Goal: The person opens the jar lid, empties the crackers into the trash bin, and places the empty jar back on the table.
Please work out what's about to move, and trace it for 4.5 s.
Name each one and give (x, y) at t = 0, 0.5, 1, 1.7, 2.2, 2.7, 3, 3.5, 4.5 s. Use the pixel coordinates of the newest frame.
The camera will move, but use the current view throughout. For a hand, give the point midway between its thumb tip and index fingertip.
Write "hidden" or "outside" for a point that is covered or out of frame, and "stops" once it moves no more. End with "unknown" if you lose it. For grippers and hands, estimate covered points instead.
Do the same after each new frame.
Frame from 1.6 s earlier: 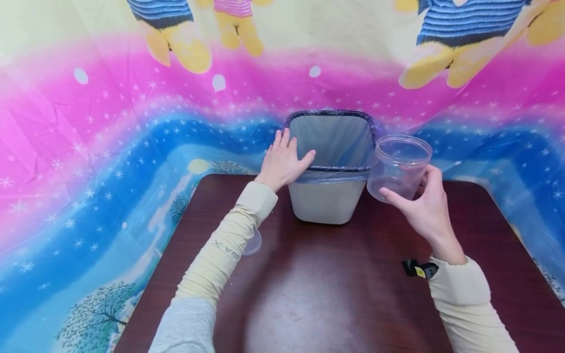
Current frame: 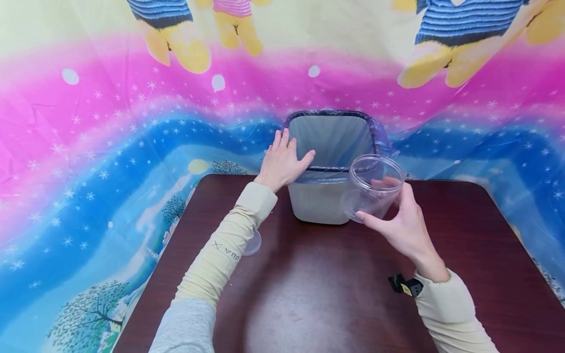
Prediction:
clear plastic jar: (373, 189) (364, 191) (358, 200) (355, 210) (350, 216) (347, 223) (346, 224) (343, 230) (339, 237)
right hand: (375, 197) (367, 200) (360, 208) (358, 217) (355, 222) (350, 226) (349, 229) (347, 234) (343, 241)

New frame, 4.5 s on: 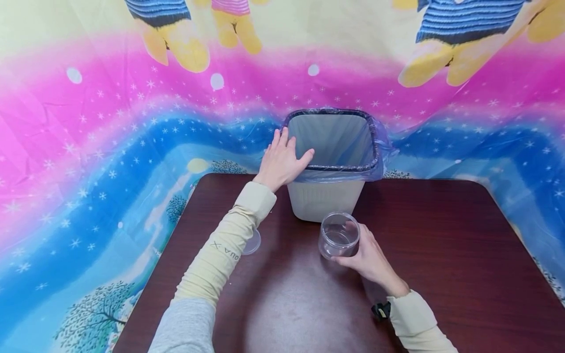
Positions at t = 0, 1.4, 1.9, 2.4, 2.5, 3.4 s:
clear plastic jar: (339, 237) (335, 250) (334, 253) (332, 256) stops
right hand: (342, 241) (340, 254) (339, 257) (337, 261) stops

